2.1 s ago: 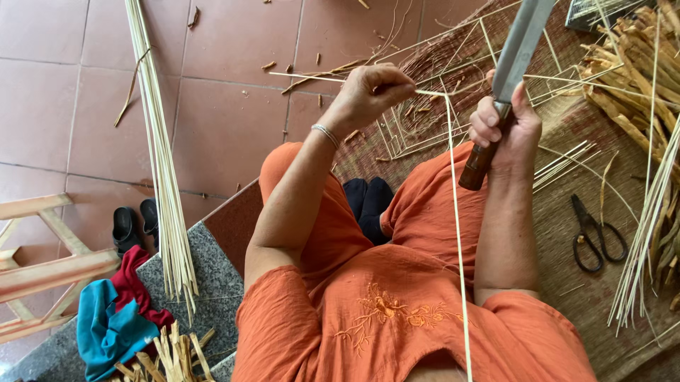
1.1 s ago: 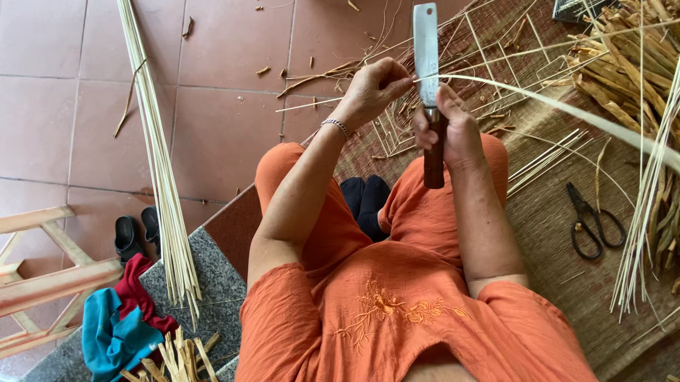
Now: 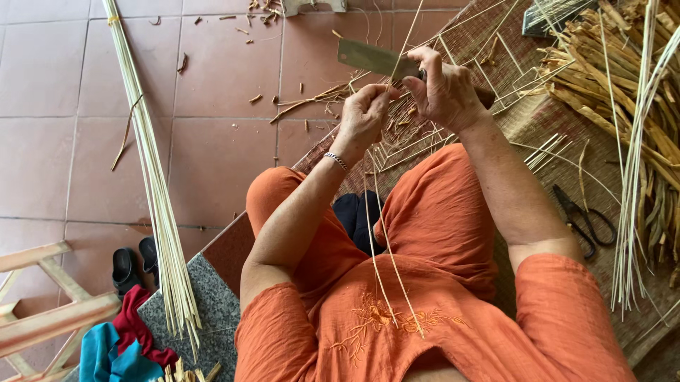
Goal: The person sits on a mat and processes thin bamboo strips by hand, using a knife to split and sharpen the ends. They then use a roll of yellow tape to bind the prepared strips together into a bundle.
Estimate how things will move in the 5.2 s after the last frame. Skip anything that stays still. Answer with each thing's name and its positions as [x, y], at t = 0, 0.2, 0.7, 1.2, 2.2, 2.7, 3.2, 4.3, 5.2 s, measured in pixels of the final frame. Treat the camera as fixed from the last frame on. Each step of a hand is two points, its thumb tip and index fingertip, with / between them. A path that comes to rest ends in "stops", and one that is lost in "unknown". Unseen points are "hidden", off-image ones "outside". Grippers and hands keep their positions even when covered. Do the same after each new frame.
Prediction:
knife with wooden handle: [412, 70] [440, 47] [461, 105] [463, 148] [552, 199] [539, 237] [558, 242] stops
long thin bamboo strip: [380, 106] [376, 112] [380, 127] [378, 169] [327, 100] [285, 107] [371, 103] hidden hidden
split bamboo sliver: [374, 244] [368, 231] [475, 223] [457, 199] [572, 231] [572, 231] [572, 231] [572, 231] hidden
left hand: [386, 93]/[398, 95] [390, 95]/[401, 100] [379, 80]/[388, 77] [381, 92]/[390, 88] [302, 59]/[304, 43] [213, 61]/[208, 45] [313, 62]/[315, 58] [359, 103]/[364, 98] [305, 116]/[309, 112]
right hand: [408, 77]/[417, 55] [460, 40]/[449, 28] [437, 115]/[433, 115] [435, 146]/[431, 149] [530, 175]/[538, 174] [510, 228]/[545, 218] [536, 229]/[551, 225] [587, 212]/[594, 204] unknown

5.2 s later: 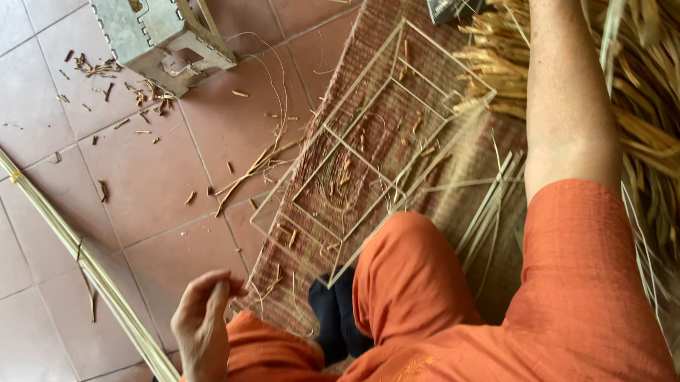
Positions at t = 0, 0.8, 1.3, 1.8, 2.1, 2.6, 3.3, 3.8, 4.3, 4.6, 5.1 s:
yellow tape roll: hidden hidden [328, 193] [322, 298] [333, 316] [333, 283] [249, 256] [265, 255] [289, 275] [258, 298] [265, 296]
yellow tape roll: hidden hidden [349, 187] [315, 278] [330, 271] [335, 243] hidden hidden hidden hidden hidden
left hand: [221, 286]/[226, 275] [248, 282]/[253, 270] [292, 281]/[299, 247] [312, 310]/[333, 283] [307, 305]/[330, 273] [306, 278]/[288, 235] [259, 287]/[223, 243] [264, 289]/[236, 237] [279, 296]/[264, 244] [258, 323]/[233, 272] [266, 314]/[244, 270]

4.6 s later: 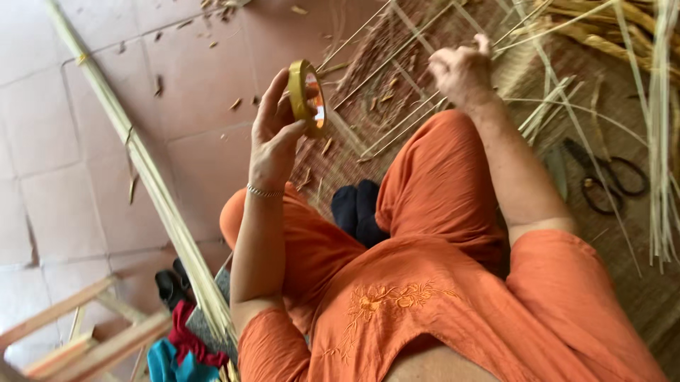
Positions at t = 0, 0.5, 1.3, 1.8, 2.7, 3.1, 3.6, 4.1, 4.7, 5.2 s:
yellow tape roll: [308, 99] [312, 107] [366, 136] [401, 128] [351, 99] [352, 103] [334, 102] [332, 92] [339, 97] [336, 97]
bunch of short bamboo strips: [543, 111] [543, 111] [543, 111] [543, 111] [543, 111] [543, 111] [520, 135] [592, 179] [637, 194] [649, 230]
left hand: [305, 118]/[289, 69] [311, 120]/[297, 77] [364, 120]/[379, 117] [401, 112]/[411, 104] [338, 102]/[337, 58] [338, 100]/[338, 64] [320, 100]/[316, 68] [314, 89]/[309, 58] [320, 92]/[317, 60] [317, 93]/[314, 64]
right hand: [432, 59]/[435, 68] [399, 59]/[409, 51] [369, 231]/[386, 226] [372, 227]/[377, 211] [615, 199]/[605, 194] [497, 136]/[509, 144] [502, 121]/[515, 106] [537, 151]/[535, 141] [561, 178]/[554, 170] [594, 219]/[592, 215]

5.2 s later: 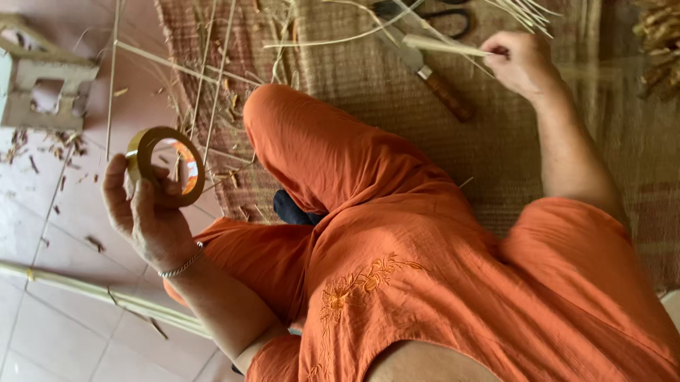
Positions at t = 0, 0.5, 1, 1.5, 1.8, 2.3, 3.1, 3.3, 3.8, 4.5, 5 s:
yellow tape roll: [166, 168] [155, 191] [166, 185] [169, 193] [165, 191] [159, 195] [191, 168] [193, 161] [213, 173] [202, 180] [196, 178]
bunch of short bamboo strips: [483, 53] [564, 76] [540, 93] stops
curved thin bamboo strip: [356, 36] [356, 36] [356, 36] outside [463, 24] [530, 38] [417, 44] stops
left hand: [142, 183]/[120, 162] [126, 211]/[106, 193] [137, 204]/[116, 184] [144, 210]/[125, 189] [141, 207]/[120, 186] [135, 211]/[111, 187] [188, 193]/[143, 157] [205, 196]/[156, 159] [208, 202]/[164, 155] [202, 201]/[162, 156] [212, 200]/[159, 159]
right hand: [491, 54]/[487, 51] [557, 76]/[561, 72] [426, 22]/[427, 16] outside/[443, 3] [474, 0]/[476, 3] [529, 3]/outside [296, 101]/[295, 96] [242, 147]/[243, 140] [231, 157]/[233, 147] [217, 179]/[204, 173] [214, 182]/[211, 170]

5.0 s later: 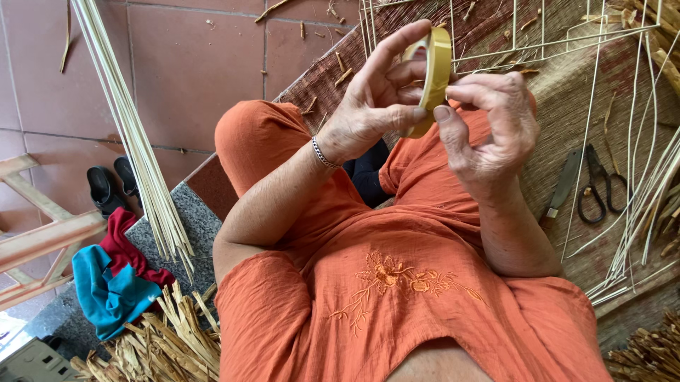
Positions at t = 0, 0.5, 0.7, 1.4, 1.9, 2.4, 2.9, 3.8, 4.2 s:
yellow tape roll: [427, 82] [396, 67] [390, 68] [395, 71] [421, 101] [409, 139] [430, 128] [479, 112] [493, 64]
left hand: [419, 114]/[416, 27] [430, 114]/[399, 34] [429, 112]/[401, 42] [428, 115]/[409, 34] [421, 109]/[435, 55] [427, 129]/[440, 57] [423, 146]/[447, 80] [463, 127]/[466, 112] [522, 44]/[502, 56]
right hand: [435, 103]/[452, 95] [440, 95]/[450, 99] [443, 94]/[449, 105] [461, 88]/[464, 100] [469, 82]/[467, 92] [436, 124]/[429, 115] [456, 120]/[464, 121] [569, 68]/[557, 74] outside

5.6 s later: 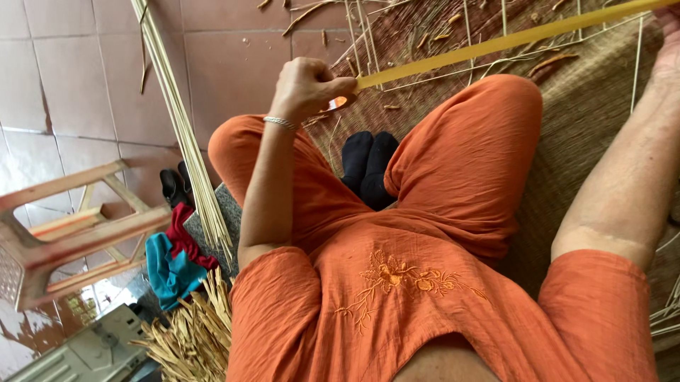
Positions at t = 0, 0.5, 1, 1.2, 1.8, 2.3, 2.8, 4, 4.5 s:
yellow tape roll: [331, 95] [334, 83] [339, 94] [342, 91] [344, 86] [349, 89] hidden [389, 0] [484, 71]
rectangular bamboo frame: [462, 37] [462, 37] [462, 37] [462, 37] [462, 37] [462, 37] [464, 27] outside outside
left hand: [352, 81]/[336, 90] [360, 78]/[338, 82] [359, 95]/[354, 91] [360, 94]/[354, 91] [359, 90]/[354, 91] [367, 91]/[361, 92] [372, 90]/[363, 76] outside/[364, 0] [461, 48]/[477, 42]

